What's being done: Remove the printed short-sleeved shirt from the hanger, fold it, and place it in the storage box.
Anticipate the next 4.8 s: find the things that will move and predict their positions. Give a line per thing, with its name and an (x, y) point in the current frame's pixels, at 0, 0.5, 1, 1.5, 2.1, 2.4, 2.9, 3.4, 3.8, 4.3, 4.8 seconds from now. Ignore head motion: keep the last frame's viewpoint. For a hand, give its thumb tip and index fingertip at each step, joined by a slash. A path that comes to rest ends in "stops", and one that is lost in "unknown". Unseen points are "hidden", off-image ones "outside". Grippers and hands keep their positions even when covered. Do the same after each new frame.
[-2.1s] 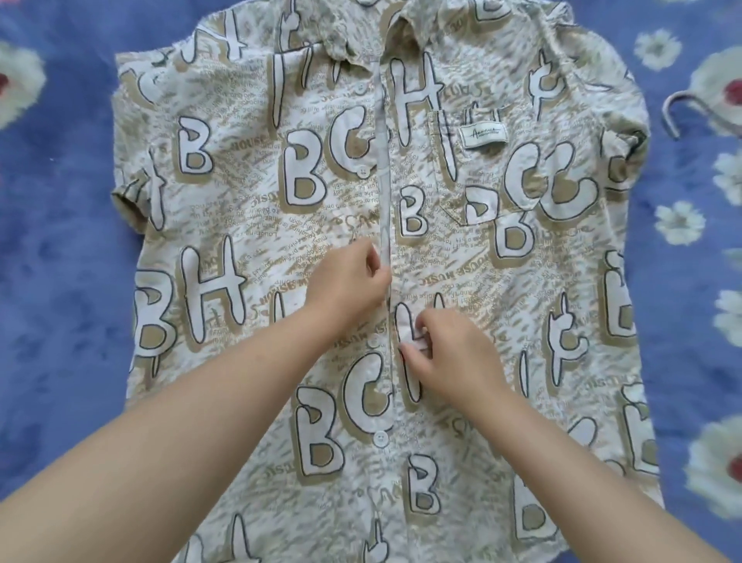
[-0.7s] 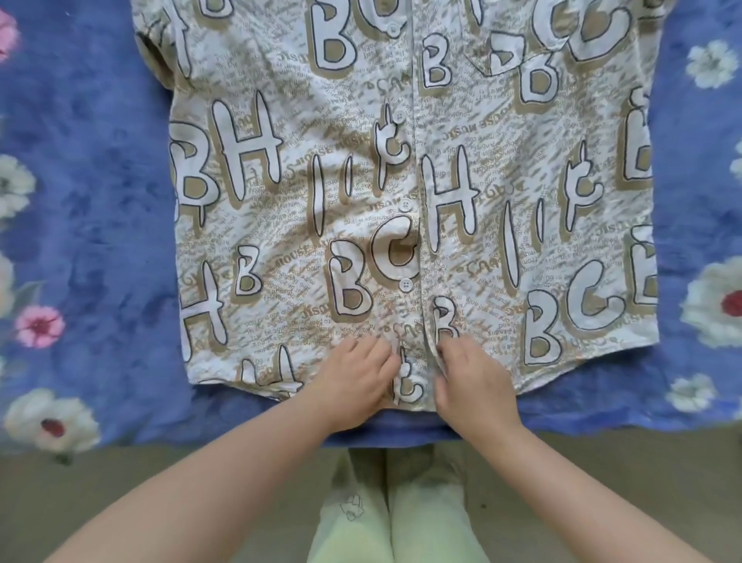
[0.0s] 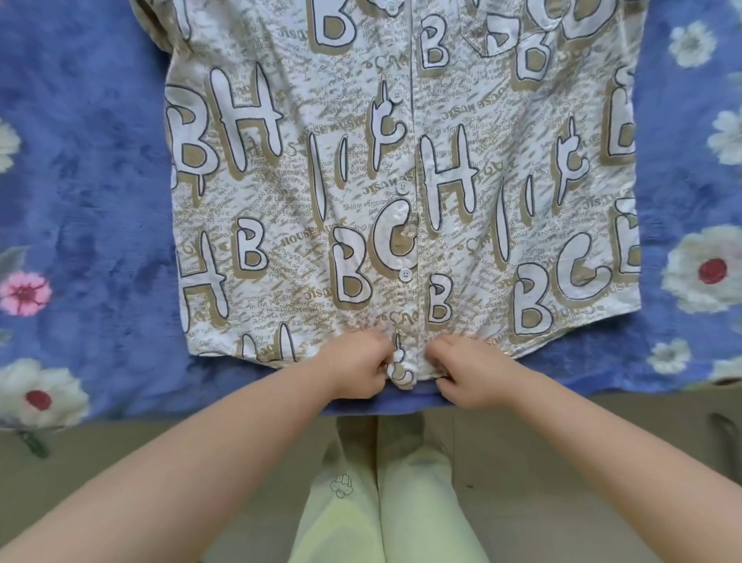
beige letter-print short-sleeved shirt: (412, 128) (400, 117) (400, 117) (457, 16) outside (445, 26) (448, 18) outside (431, 12) (390, 77) (391, 57)
left hand: (383, 361)/(387, 357) (406, 229)/(410, 241) (516, 49)/(508, 38) (522, 50)/(500, 51) (514, 23)/outside (506, 31)/outside (512, 11)/outside (529, 10)/(509, 18) outside (427, 2)/outside (415, 23)/(381, 12)
right hand: (441, 366)/(435, 360) (533, 253)/(509, 251) (618, 28)/(618, 20) outside outside outside outside outside outside outside outside

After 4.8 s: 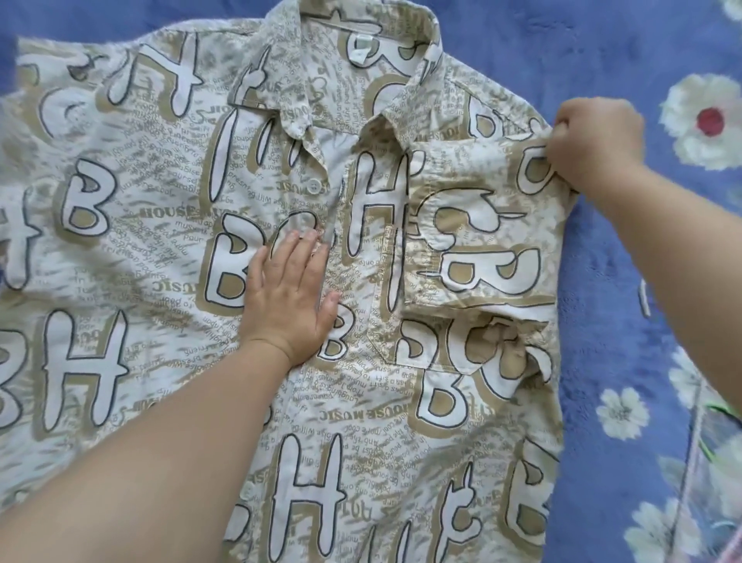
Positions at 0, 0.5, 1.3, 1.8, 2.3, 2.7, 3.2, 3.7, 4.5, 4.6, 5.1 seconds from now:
beige letter-print short-sleeved shirt: (290, 325) (294, 319) (267, 335) (214, 302) (205, 289) (124, 308) (184, 296) (191, 289) (223, 342) (256, 338) (159, 317)
left hand: (334, 286)/(314, 245) (330, 284)/(315, 242) (240, 253)/(262, 229) (34, 191)/(31, 200) (120, 216)/(114, 225) outside outside outside (82, 211)/(82, 181) (103, 269)/(90, 214) (64, 276)/(94, 273)
right hand: (566, 129)/(566, 136) (423, 235)/(451, 186) (362, 209)/(385, 172) (153, 219)/(194, 169) (167, 211)/(201, 169) (161, 207)/(207, 165) (161, 212)/(208, 172) (152, 212)/(204, 170) (336, 178)/(324, 171) (260, 154)/(266, 151) (87, 28)/(114, 56)

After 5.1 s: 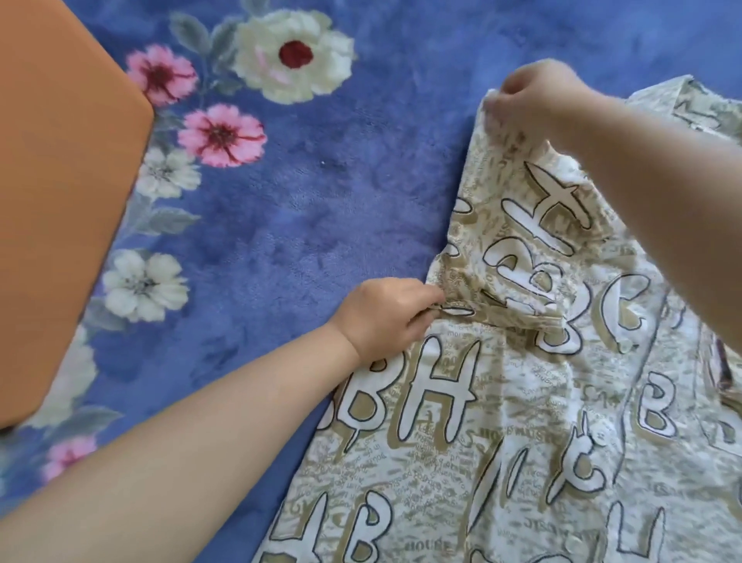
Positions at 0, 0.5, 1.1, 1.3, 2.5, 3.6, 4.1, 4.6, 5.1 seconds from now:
beige letter-print short-sleeved shirt: (551, 366) (556, 356) (621, 370) (613, 368) (576, 372) (583, 461) (589, 504) (600, 508) (604, 510)
left hand: (436, 305)/(440, 302) (425, 297)/(394, 295) (589, 304)/(535, 290) (543, 287)/(526, 261) (422, 268)/(414, 234) outside outside outside outside
right hand: (494, 93)/(495, 116) (541, 93)/(533, 70) (608, 188)/(590, 173) (621, 194)/(607, 185) (490, 162)/(494, 116) outside outside outside outside

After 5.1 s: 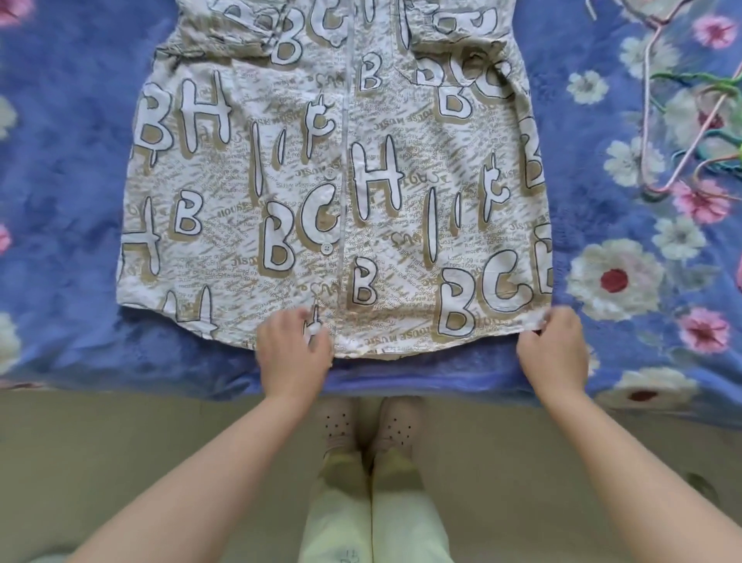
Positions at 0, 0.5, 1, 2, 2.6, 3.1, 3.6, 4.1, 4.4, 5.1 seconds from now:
beige letter-print short-sleeved shirt: (345, 145) (328, 157) (309, 90) outside (343, 15) (346, 12) outside (413, 6) (411, 19) outside
left hand: (319, 315)/(299, 306) (225, 304)/(249, 293) (212, 170)/(237, 209) outside outside outside outside outside outside outside
right hand: (532, 334)/(537, 327) (421, 333)/(415, 319) (457, 213)/(414, 207) outside outside outside (505, 25)/(495, 78) (502, 68)/(515, 66) (503, 70)/(508, 73) outside

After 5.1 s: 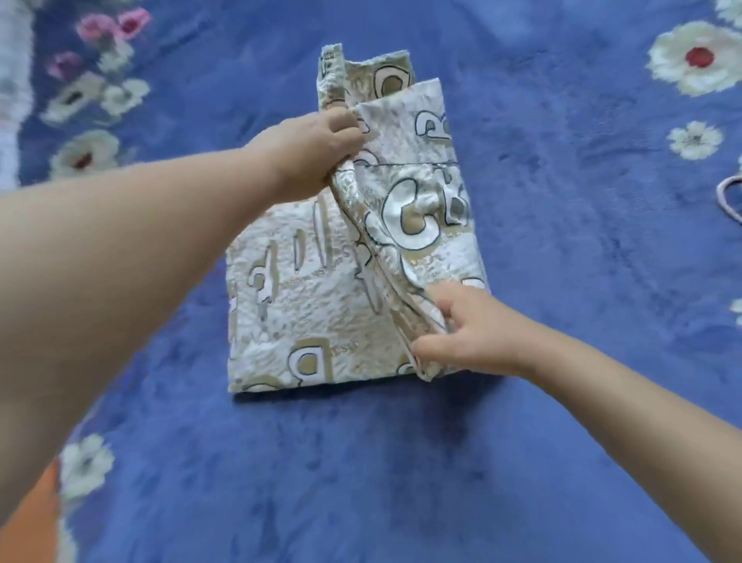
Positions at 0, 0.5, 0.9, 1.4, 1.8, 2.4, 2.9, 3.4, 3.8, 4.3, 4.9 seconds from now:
beige letter-print short-sleeved shirt: (371, 238) (304, 254) (282, 260) (304, 260) (302, 263) (321, 301) (310, 301) (327, 293) (319, 296) (336, 296) (322, 301)
left hand: (329, 153)/(351, 143) (192, 226)/(217, 196) (224, 267)/(224, 281) (233, 283)/(224, 274) (220, 283)/(265, 277) (244, 348)/(274, 346) (220, 340)/(251, 305) (244, 287)/(244, 295) (280, 293)/(265, 259) (331, 270)/(314, 237) (266, 301)/(269, 292)
right hand: (403, 345)/(437, 338) (238, 357)/(255, 365) (218, 395)/(223, 362) (368, 389)/(368, 313) (424, 269)/(383, 256) (410, 349)/(371, 318) (393, 298)/(401, 294) (413, 217)/(414, 249) (410, 196)/(428, 203) (417, 201)/(424, 195) (364, 274)/(385, 283)

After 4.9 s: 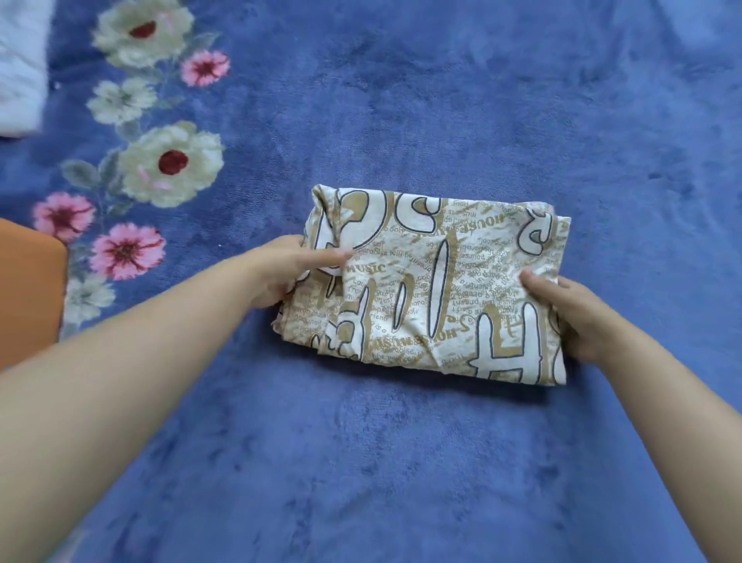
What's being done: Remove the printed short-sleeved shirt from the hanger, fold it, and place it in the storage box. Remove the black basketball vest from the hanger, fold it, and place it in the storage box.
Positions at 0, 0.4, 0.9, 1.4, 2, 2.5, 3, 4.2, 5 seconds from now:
beige letter-print short-sleeved shirt: (425, 286) (445, 319) (368, 363) hidden outside outside outside outside hidden
left hand: (366, 269)/(351, 256) (362, 304)/(372, 274) (250, 371)/(258, 290) unknown
right hand: (511, 272)/(496, 283) (561, 354)/(504, 328) (485, 345)/(476, 391) unknown

